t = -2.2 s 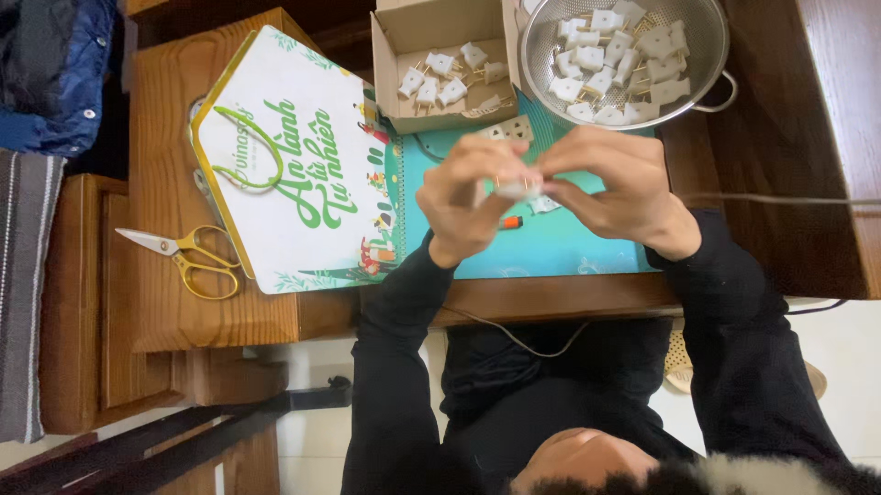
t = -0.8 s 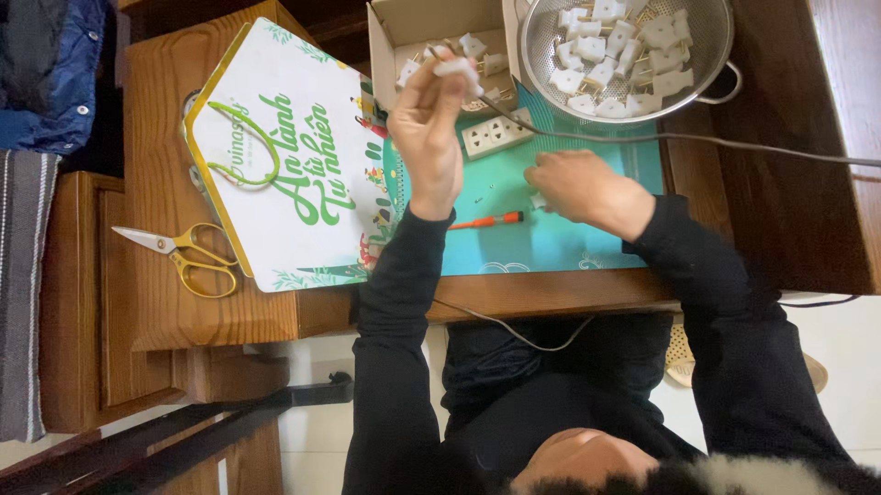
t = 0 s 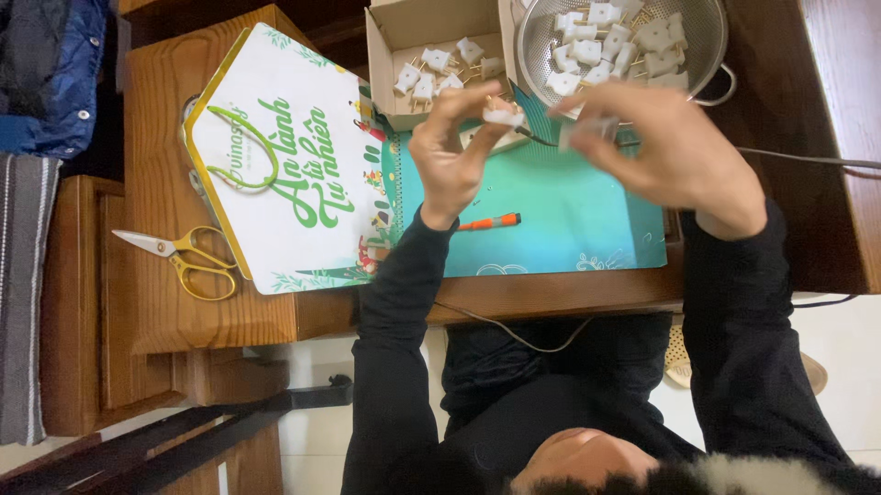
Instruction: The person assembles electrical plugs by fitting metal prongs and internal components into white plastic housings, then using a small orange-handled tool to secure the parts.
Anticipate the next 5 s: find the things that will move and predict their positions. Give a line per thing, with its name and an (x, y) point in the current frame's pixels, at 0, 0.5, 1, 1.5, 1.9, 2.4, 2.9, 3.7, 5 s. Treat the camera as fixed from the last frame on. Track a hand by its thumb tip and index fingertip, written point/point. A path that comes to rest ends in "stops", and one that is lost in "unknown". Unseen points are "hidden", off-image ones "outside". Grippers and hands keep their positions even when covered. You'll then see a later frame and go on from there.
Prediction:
white plug body with brass prongs and cord: (504, 115) (527, 132) (518, 124) (515, 111) (516, 111) (514, 109) (512, 109) (508, 100) (512, 96)
white plastic plug cover half: (586, 133) (566, 116) (545, 106) (527, 86) (523, 85) (520, 92) (519, 94) (521, 98) (520, 101)
left hand: (508, 121)/(492, 89) (532, 135)/(527, 118) (519, 129)/(513, 112) (514, 119)/(506, 99) (513, 118)/(506, 99) (510, 115)/(496, 91) (513, 115)/(492, 93) (518, 123)/(497, 81) (512, 120)/(506, 79)
right hand: (569, 142)/(553, 113) (552, 117)/(560, 105) (543, 129)/(529, 66) (534, 100)/(522, 77) (538, 102)/(529, 72) (532, 104)/(518, 81) (529, 109)/(519, 85) (530, 115)/(524, 94) (521, 112)/(529, 101)

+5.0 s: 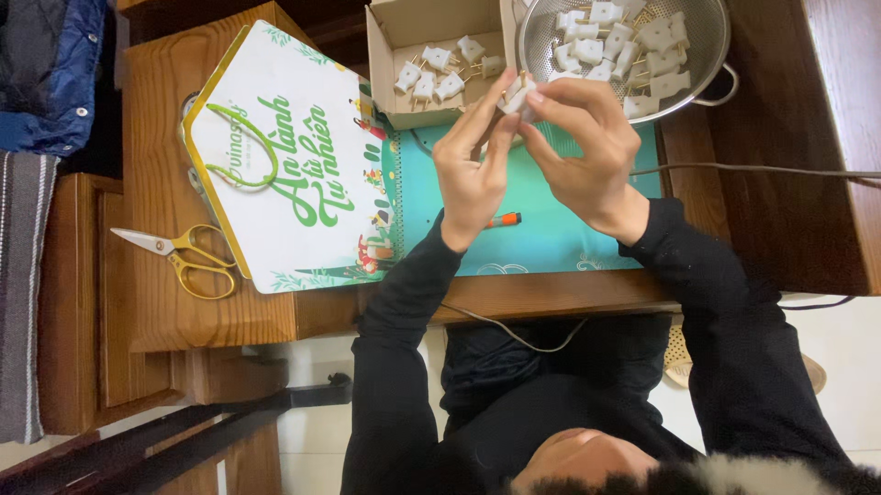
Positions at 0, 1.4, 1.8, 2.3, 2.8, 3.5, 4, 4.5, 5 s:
white plug body with brass prongs and cord: (515, 94) (527, 115) (530, 119) (535, 115) (521, 125) (527, 130) (523, 125) (534, 155) (552, 151)
white plastic plug cover half: (523, 99) (541, 115) (542, 119) (543, 118) (527, 130) (531, 134) (527, 129) (538, 159) (563, 151)
left hand: (515, 118)/(509, 77) (527, 137)/(516, 97) (525, 139)/(528, 107) (522, 137)/(529, 104) (518, 141)/(507, 97) (520, 143)/(514, 109) (526, 138)/(516, 100) (540, 163)/(527, 138) (569, 185)/(549, 123)
right hand: (524, 110)/(533, 99) (537, 127)/(550, 109) (536, 133)/(546, 113) (529, 130)/(551, 108) (528, 148)/(552, 109) (552, 134)/(540, 119) (544, 130)/(535, 115) (526, 157)/(527, 167) (569, 152)/(559, 179)

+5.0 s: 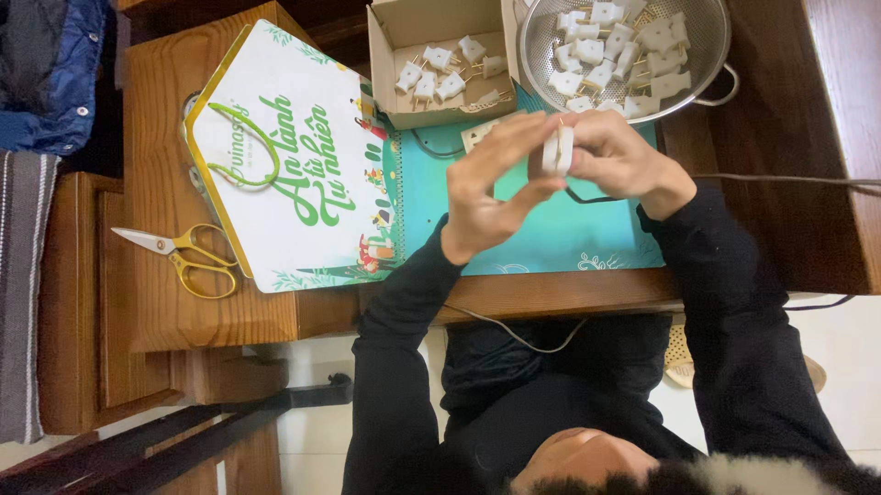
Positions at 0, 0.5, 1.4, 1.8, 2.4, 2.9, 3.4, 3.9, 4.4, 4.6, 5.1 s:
white plug body with brass prongs and cord: (553, 151) (534, 140) (512, 107) (493, 85) (436, 57) (454, 54) (463, 59) (463, 59) (495, 73) (525, 91) (522, 92)
white plastic plug cover half: (564, 151) (540, 138) (517, 107) (499, 82) (439, 58) (456, 56) (464, 60) (465, 60) (497, 75) (527, 94) (523, 94)
left hand: (570, 184)/(551, 123) (541, 156)/(527, 117) (508, 111)/(514, 84) (510, 102)/(497, 64) (431, 71)/(442, 36) (446, 70)/(464, 41) (454, 72)/(470, 54) (454, 71)/(469, 55) (486, 87)/(497, 71) (515, 99)/(524, 94) (511, 96)/(528, 86)
right hand: (570, 152)/(560, 179) (556, 143)/(530, 154) (526, 130)/(528, 135) (509, 111)/(511, 103) (478, 199)/(478, 200) (485, 203)/(488, 200) (498, 184)/(503, 184) (497, 186)/(499, 184) (540, 101)/(534, 111) (545, 83)/(547, 90) (532, 90)/(530, 88)

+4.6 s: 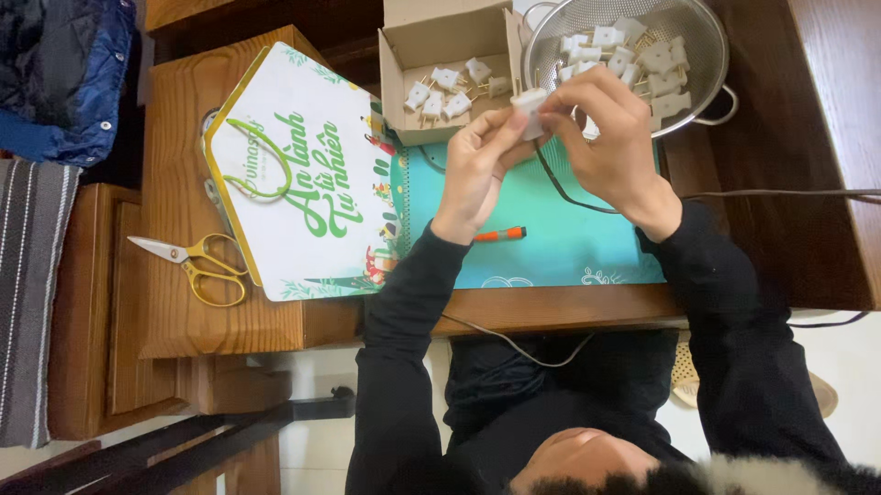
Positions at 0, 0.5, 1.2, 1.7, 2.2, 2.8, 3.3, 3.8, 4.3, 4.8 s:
white plug body with brass prongs and cord: (530, 111) (527, 112) (513, 104) (509, 110) (519, 130) (512, 112) (477, 88) (485, 86) (504, 99) (517, 103)
white plastic plug cover half: (531, 114) (528, 114) (516, 107) (513, 110) (519, 134) (514, 115) (480, 90) (488, 87) (506, 100) (519, 105)
left hand: (520, 119)/(529, 114) (516, 116)/(533, 107) (507, 114)/(509, 111) (527, 128)/(512, 93) (521, 135)/(522, 113) (517, 122)/(520, 102) (474, 92)/(482, 82) (477, 88)/(484, 82) (501, 101)/(501, 95) (516, 108)/(521, 107)
right hand: (548, 104)/(550, 110) (536, 110)/(534, 108) (522, 126)/(526, 108) (521, 123)/(525, 108) (539, 119)/(532, 113) (523, 120)/(534, 102) (501, 222)/(460, 208) (502, 208)/(486, 206) (524, 131)/(516, 128) (538, 106)/(533, 102)

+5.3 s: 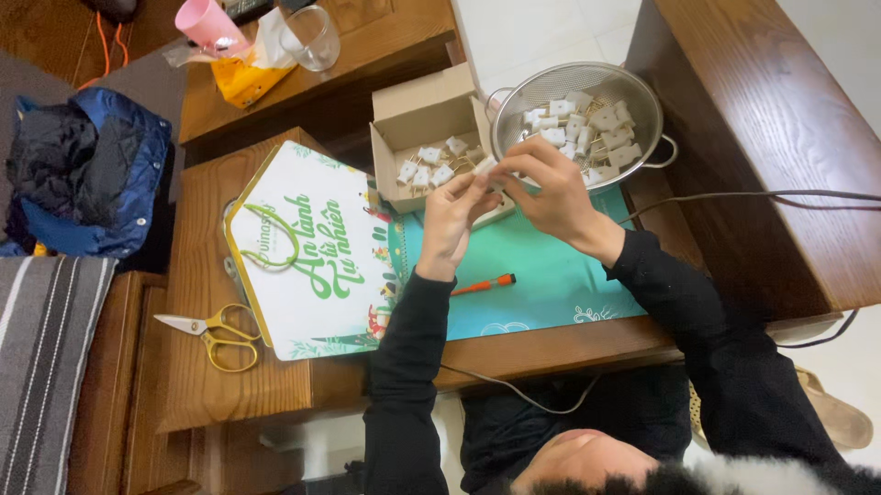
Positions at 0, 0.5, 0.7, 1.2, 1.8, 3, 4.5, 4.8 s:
white plug body with brass prongs and cord: (486, 169) (488, 170) (487, 169) (475, 165) (447, 162) (464, 167) (466, 162) (470, 162)
white plastic plug cover half: (487, 170) (489, 171) (489, 171) (477, 166) (450, 162) (466, 168) (469, 162) (473, 162)
small orange screwdriver: (485, 285) (485, 285) (485, 285) (485, 285) (485, 285) (521, 165) (509, 167) (515, 175)
left hand: (485, 175)/(488, 172) (489, 181)/(486, 176) (489, 179)/(486, 175) (476, 173)/(477, 166) (443, 161)/(453, 160) (458, 169)/(460, 173) (474, 173)/(470, 165) (476, 174)/(466, 164)
right hand: (498, 171)/(497, 170) (500, 174)/(497, 179) (500, 175)/(497, 181) (491, 181)/(483, 180) (470, 256)/(465, 252) (517, 166)/(518, 162) (513, 169)/(520, 163) (513, 176)/(525, 171)

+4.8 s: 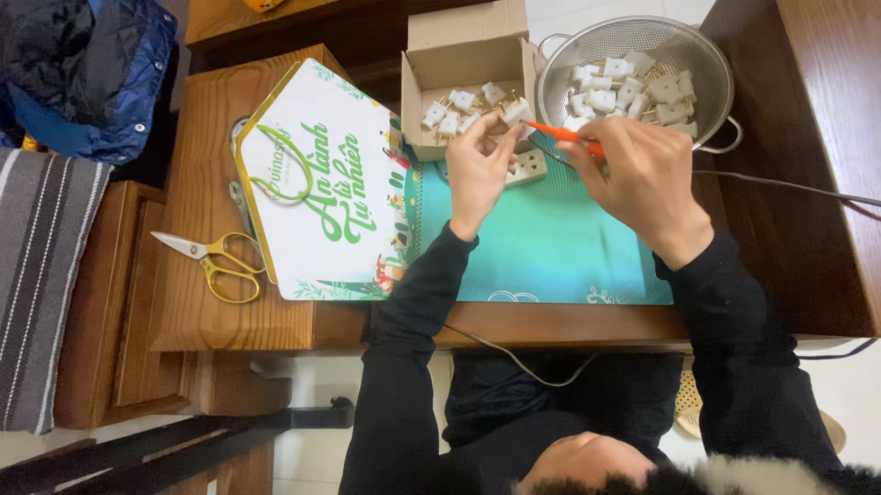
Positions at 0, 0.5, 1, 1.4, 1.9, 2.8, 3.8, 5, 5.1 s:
small orange screwdriver: (570, 138) (565, 139) (548, 124) (553, 117) (567, 124) (565, 126) (558, 129) (546, 120) (548, 121)
left hand: (522, 129)/(511, 116) (514, 126)/(508, 111) (513, 119)/(504, 103) (509, 123)/(500, 117) (504, 124)/(506, 111) (509, 127)/(505, 118) (506, 124)/(508, 107) (503, 121)/(500, 97) (506, 124)/(503, 101)
right hand: (570, 139)/(585, 135) (570, 144)/(578, 134) (577, 129)/(571, 131) (580, 118)/(576, 114) (588, 129)/(597, 122) (579, 131)/(583, 123) (563, 142)/(577, 129) (587, 127)/(569, 126) (582, 127)/(575, 130)

